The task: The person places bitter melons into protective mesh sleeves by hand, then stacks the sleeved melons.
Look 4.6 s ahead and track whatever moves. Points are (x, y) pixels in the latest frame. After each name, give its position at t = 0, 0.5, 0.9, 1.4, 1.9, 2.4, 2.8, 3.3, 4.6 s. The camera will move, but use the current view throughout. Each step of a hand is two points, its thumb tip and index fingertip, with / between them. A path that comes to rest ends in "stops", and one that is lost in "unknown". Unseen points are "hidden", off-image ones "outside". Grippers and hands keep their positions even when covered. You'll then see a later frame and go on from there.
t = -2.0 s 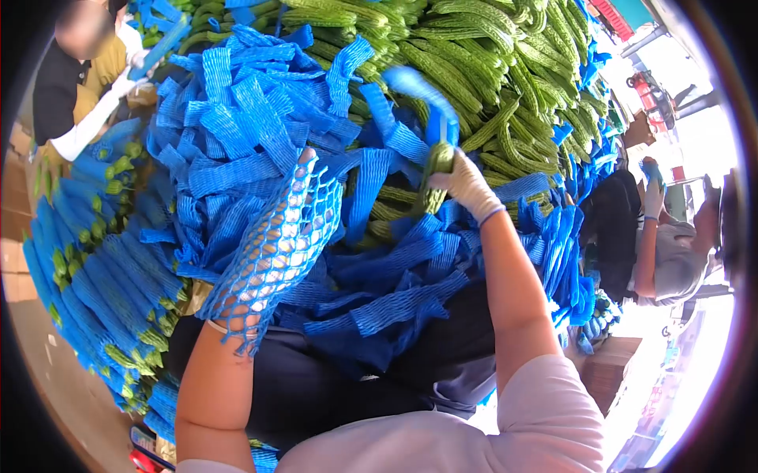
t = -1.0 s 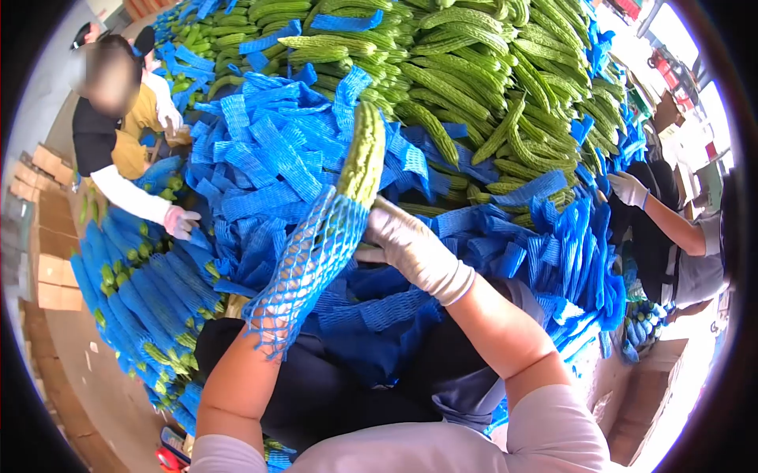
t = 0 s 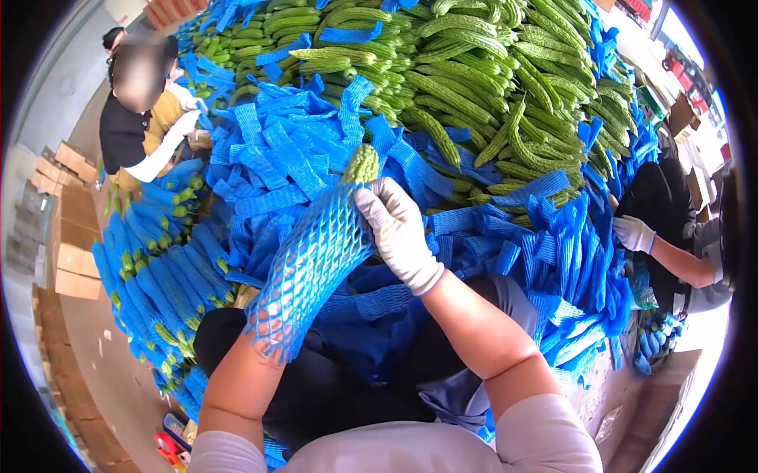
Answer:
green bitter melon: (340, 210) (366, 211) (352, 217) (142, 390) (277, 470) hidden hidden hidden hidden
blue foam mesh sleeve: (314, 263) (370, 211) (352, 217) (142, 390) (277, 470) hidden hidden hidden hidden
blue foam mesh sleeve: hidden hidden hidden hidden hidden hidden (304, 307) (303, 240) (327, 275)
left hand: (326, 229)/(336, 213) (343, 273)/(349, 236) (300, 233)/(306, 215) (120, 385)/(130, 362) (297, 469)/outside (254, 449)/(253, 456) (225, 322)/(217, 284) (295, 239)/(294, 234) (298, 269)/(308, 265)
right hand: (360, 195)/(364, 210) (415, 160)/(414, 165) (355, 220)/(366, 186) (374, 198)/(372, 177) (374, 243)/(367, 225) (394, 339)/(375, 311) (335, 336)/(327, 309) (325, 296)/(329, 235) (334, 268)/(322, 242)

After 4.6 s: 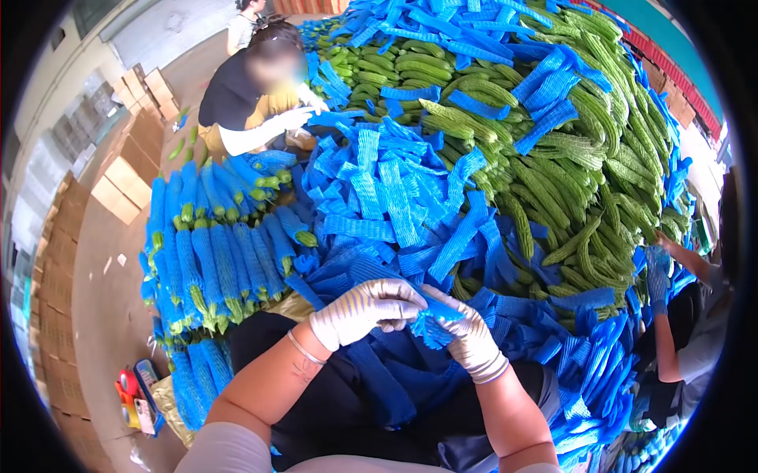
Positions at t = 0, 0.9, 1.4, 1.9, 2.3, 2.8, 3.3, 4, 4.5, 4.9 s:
blue foam mesh sleeve: (431, 319) (424, 288) (405, 286) (367, 280) (372, 283) (364, 302) (365, 316) (377, 310) (431, 297) (463, 278)
green bitter melon: hidden hidden hidden hidden (461, 289) (470, 321) (440, 322) (423, 261) (431, 289) (455, 284)
left hand: (412, 306)/(421, 306) (410, 295)/(419, 290) (432, 290)/(449, 275) (412, 279)/(430, 265) (411, 283)/(432, 267) (397, 298)/(422, 283) (385, 325)/(412, 310) (414, 262)/(427, 251) (433, 288)/(440, 272) (436, 307)/(448, 289)
right hand: (444, 316)/(426, 289) (417, 322)/(418, 314) (381, 357)/(377, 349) (463, 280)/(467, 276) (453, 304)/(470, 298) (474, 350)/(451, 317) (443, 342)/(445, 309) (461, 278)/(468, 252) (482, 245)/(482, 252) (508, 249)/(506, 256)

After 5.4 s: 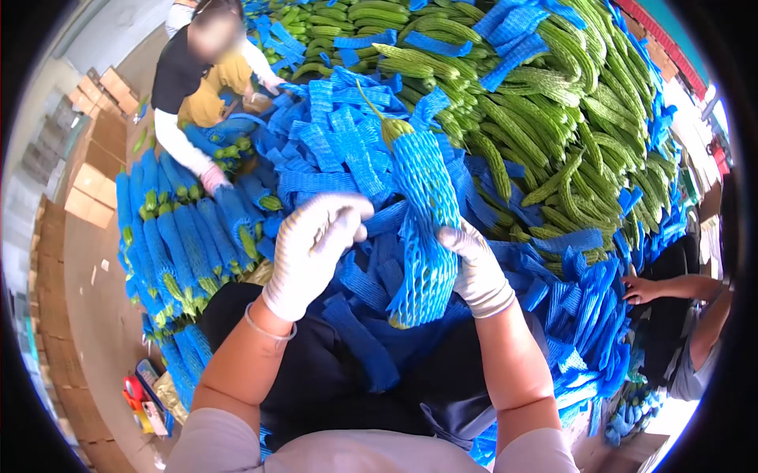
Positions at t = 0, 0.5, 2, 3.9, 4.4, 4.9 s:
blue foam mesh sleeve: (426, 225) (383, 243) (194, 419) hidden hidden hidden
green bitter melon: (426, 219) (381, 236) (194, 419) hidden hidden hidden
blue foam mesh sleeve: hidden hidden hidden (387, 222) (413, 185) (381, 199)
left hand: (364, 229)/(365, 209) (310, 178)/(307, 166) (185, 412)/(178, 399) (369, 209)/(372, 209) (399, 246)/(403, 228) (372, 225)/(382, 211)
right hand: (441, 233)/(419, 214) (409, 267)/(389, 238) (418, 247)/(416, 238) (402, 223)/(394, 207) (413, 214)/(416, 210) (376, 235)/(375, 231)

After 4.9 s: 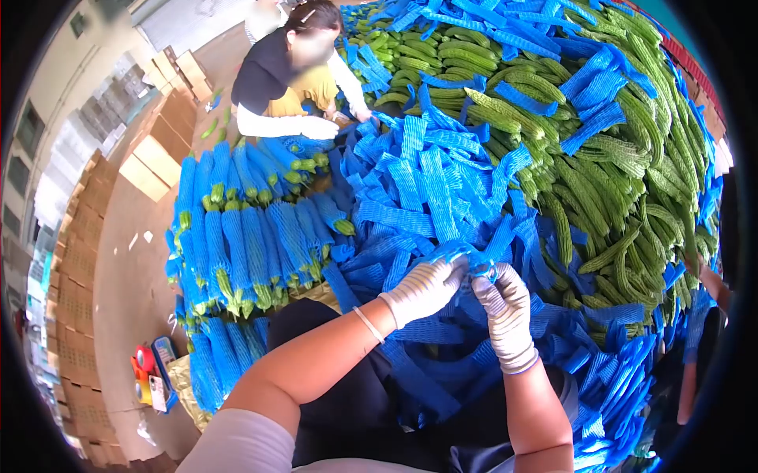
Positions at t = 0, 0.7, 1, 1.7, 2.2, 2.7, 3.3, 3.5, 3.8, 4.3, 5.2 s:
blue foam mesh sleeve: (476, 254) (444, 258) (412, 247) (422, 279) (412, 285) (417, 297) (404, 292) (382, 283) (379, 279) (407, 314) (479, 280)
green bitter melon: hidden hidden hidden hidden hidden (561, 218) (578, 243) (629, 255) (532, 266) (496, 302) (477, 284)
left hand: (460, 276)/(469, 264) (447, 242)/(467, 221) (455, 215)/(470, 201) (449, 256)/(463, 236) (444, 230)/(450, 216) (473, 277)/(478, 270) (459, 267)/(458, 233) (438, 274)/(447, 254) (433, 271)/(445, 243) (455, 328)/(470, 326) (463, 308)/(472, 300)
right hand: (469, 289)/(468, 285) (409, 341)/(404, 330) (450, 287)/(437, 280) (493, 277)/(499, 278) (486, 279)/(499, 285) (566, 214)/(555, 218) (568, 279)/(553, 239) (619, 280)/(610, 237) (544, 300)/(555, 261) (523, 312)/(529, 278) (535, 236)/(530, 241)

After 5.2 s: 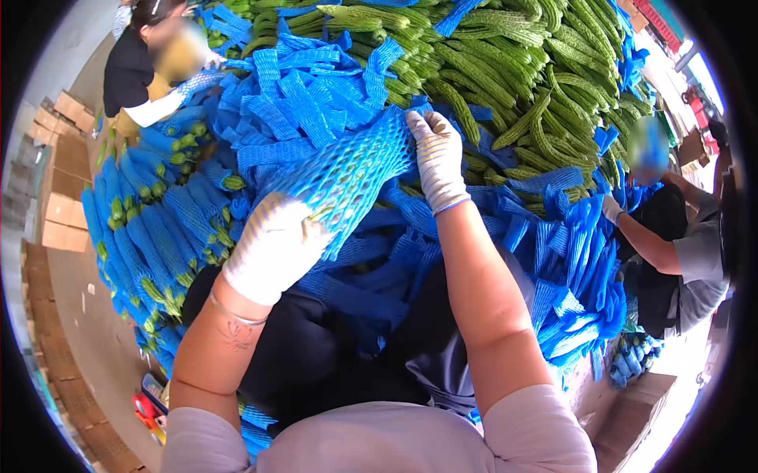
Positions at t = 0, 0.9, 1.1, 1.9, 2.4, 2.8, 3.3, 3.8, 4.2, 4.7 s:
blue foam mesh sleeve: (346, 177) (364, 198) (381, 179) (169, 419) (189, 419) (178, 384) hidden hidden hidden hidden
green bitter melon: (346, 183) (352, 167) (375, 160) (169, 419) (189, 419) (178, 384) hidden hidden hidden hidden
blue foam mesh sleeve: hidden hidden hidden hidden hidden hidden (333, 299) (316, 245) (326, 197) (352, 214)
left hand: (326, 213)/(337, 201) (316, 179)/(310, 159) (251, 152)/(243, 134) (188, 431)/(169, 430) (206, 429)/(189, 431) (177, 381)/(174, 379) (208, 274)/(210, 234) (296, 227)/(290, 220) (330, 203)/(332, 197) (318, 214)/(322, 218)
right hand: (407, 114)/(406, 121) (364, 194)/(353, 162) (382, 172)/(375, 146) (352, 205)/(347, 188) (391, 215)/(390, 204) (380, 247)/(382, 234) (348, 294)/(350, 286) (349, 239)/(343, 223) (324, 268)/(341, 186) (369, 210)/(359, 202)

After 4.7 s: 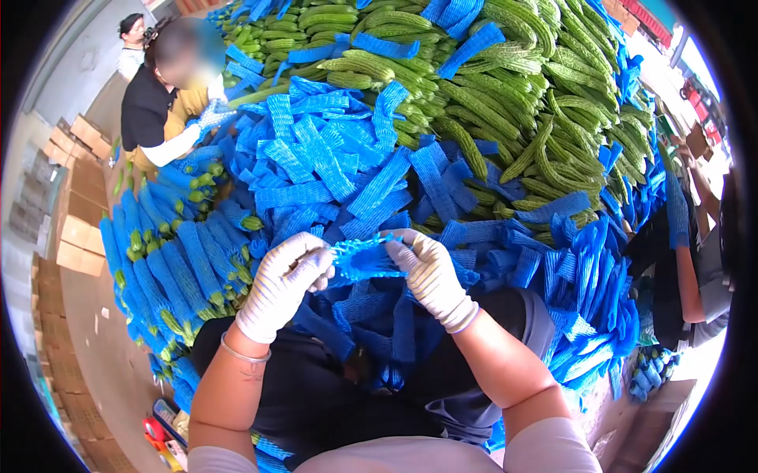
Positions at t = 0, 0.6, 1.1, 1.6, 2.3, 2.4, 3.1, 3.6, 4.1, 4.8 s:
blue foam mesh sleeve: (365, 258) (402, 225) (380, 239) (358, 231) (317, 241) (306, 237) (308, 249) (319, 246) (328, 255) (369, 225)
green bitter melon: hidden hidden hidden hidden hidden hidden hidden (436, 193) (380, 182) (376, 219)
left hand: (333, 259)/(337, 262) (346, 270)/(347, 263) (361, 267)/(371, 245) (387, 247)/(405, 220) (351, 202)/(367, 182) (340, 205)/(356, 187) (338, 227)/(351, 210) (349, 231)/(363, 216) (363, 206)/(384, 196) (363, 237)/(383, 216)
right hand: (380, 253)/(371, 246) (355, 271)/(360, 265) (351, 294)/(349, 286) (348, 293)/(344, 284) (352, 251)/(347, 248) (392, 195)/(390, 195) (407, 247)/(410, 241) (433, 209)/(436, 184) (379, 235)/(378, 187) (412, 152)/(413, 152)

